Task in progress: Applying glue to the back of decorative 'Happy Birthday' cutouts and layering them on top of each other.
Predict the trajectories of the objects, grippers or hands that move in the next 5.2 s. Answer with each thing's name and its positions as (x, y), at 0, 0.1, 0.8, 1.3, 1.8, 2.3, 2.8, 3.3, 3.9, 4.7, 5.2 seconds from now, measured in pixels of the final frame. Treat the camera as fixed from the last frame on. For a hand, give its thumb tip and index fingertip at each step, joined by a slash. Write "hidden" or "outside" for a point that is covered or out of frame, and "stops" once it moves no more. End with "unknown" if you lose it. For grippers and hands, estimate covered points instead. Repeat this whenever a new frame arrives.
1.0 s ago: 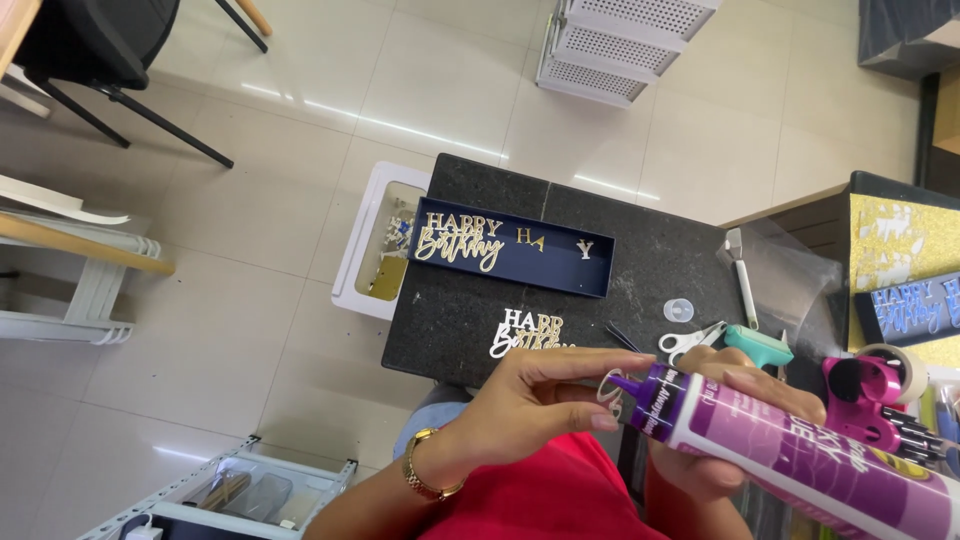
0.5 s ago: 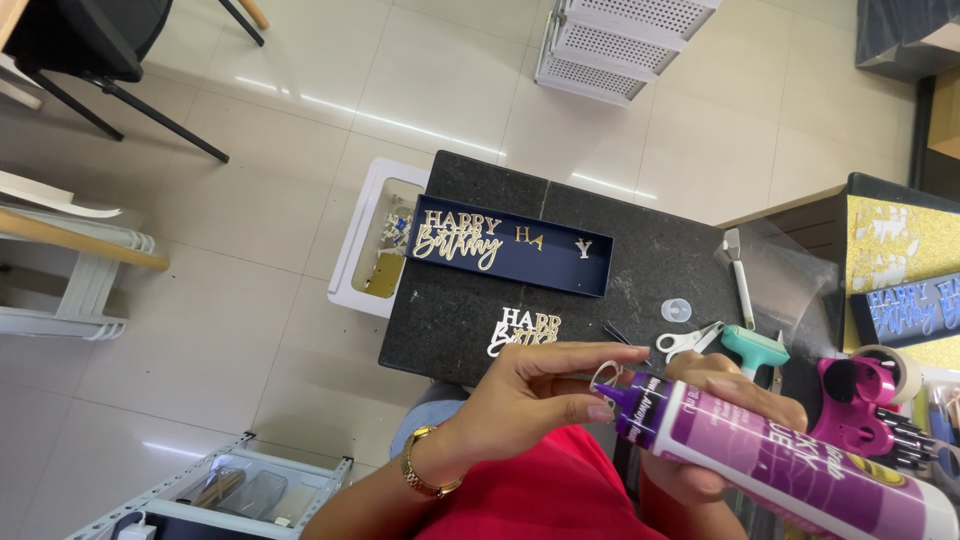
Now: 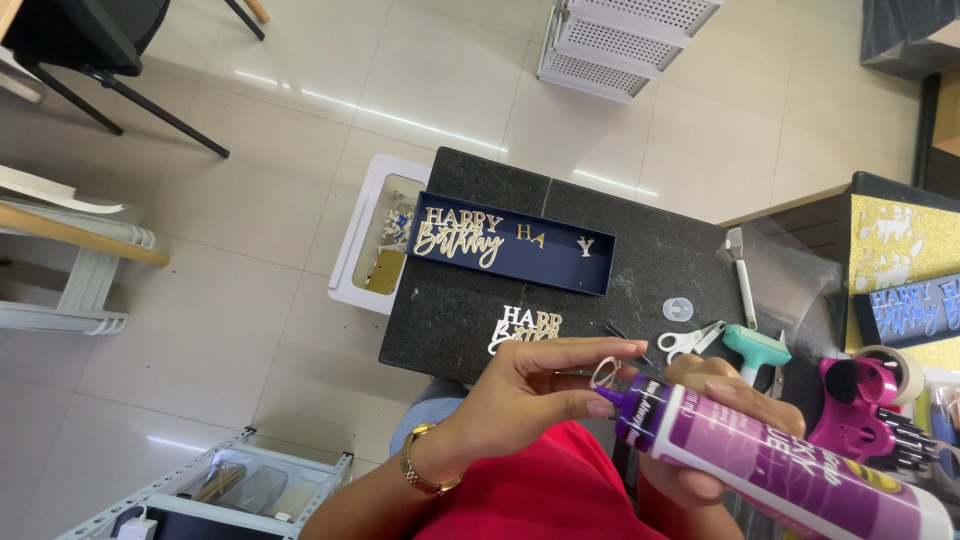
purple and white tacky glue bottle: (777, 461) (781, 467) (782, 467) (787, 461) (779, 464) (790, 464) (787, 468) (796, 470) (804, 469) (788, 480) (753, 479)
script letter B cutout: (606, 376) (603, 375) (604, 386) (602, 389) stops
left hand: (612, 409)/(632, 350) (608, 408)/(628, 348) (606, 422)/(632, 358) (605, 423)/(627, 360) (602, 423)/(625, 363) stops
right hand: (702, 486)/(757, 408) (718, 502)/(768, 425) (722, 496)/(771, 407) (721, 485)/(766, 416) (707, 471)/(756, 408) (720, 465)/(762, 416) (715, 466)/(744, 408) (716, 470)/(755, 417) (723, 466)/(756, 405) (705, 498)/(729, 402) (679, 498)/(705, 398)

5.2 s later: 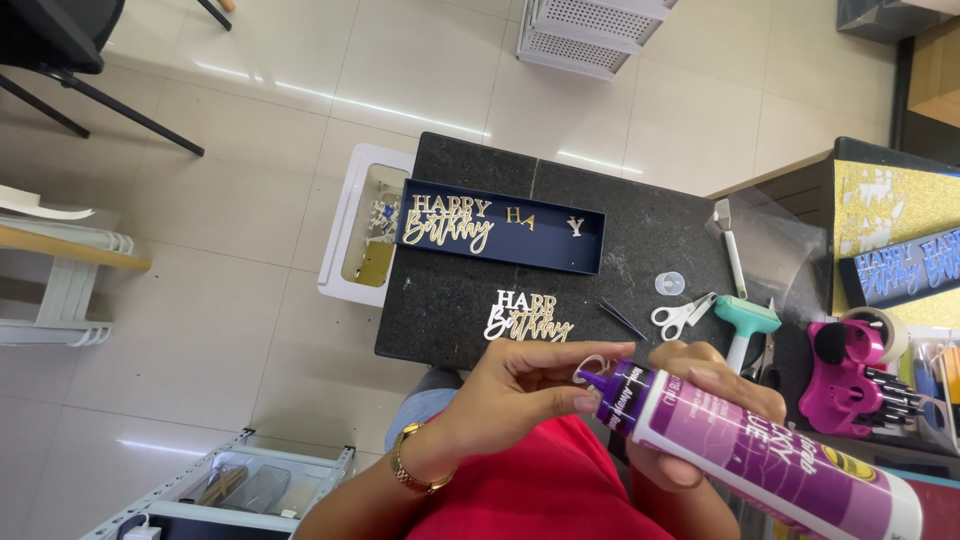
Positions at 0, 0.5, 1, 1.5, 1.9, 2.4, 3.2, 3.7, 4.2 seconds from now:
purple and white tacky glue bottle: (754, 453) (921, 392) (726, 288) (721, 285) (715, 282) (701, 281) stops
script letter B cutout: (591, 372) (541, 355) (430, 313) (410, 304) (413, 297) (450, 292) (542, 353) (538, 346) (535, 334)
left hand: (599, 400)/(623, 349) (554, 377)/(572, 333) (437, 328)/(447, 289) (416, 316)/(427, 283) (418, 308)/(430, 276) (459, 308)/(464, 269) (522, 325)/(562, 302) (523, 332)/(555, 294) (515, 341)/(551, 283)
right hand: (680, 475)/(701, 374) (921, 419)/(947, 394) (704, 273)/(710, 288) (696, 272)/(707, 288) (690, 270)/(703, 286) (678, 269)/(703, 284) (557, 374)/(592, 340) (526, 351)/(547, 329) (541, 341)/(555, 331)

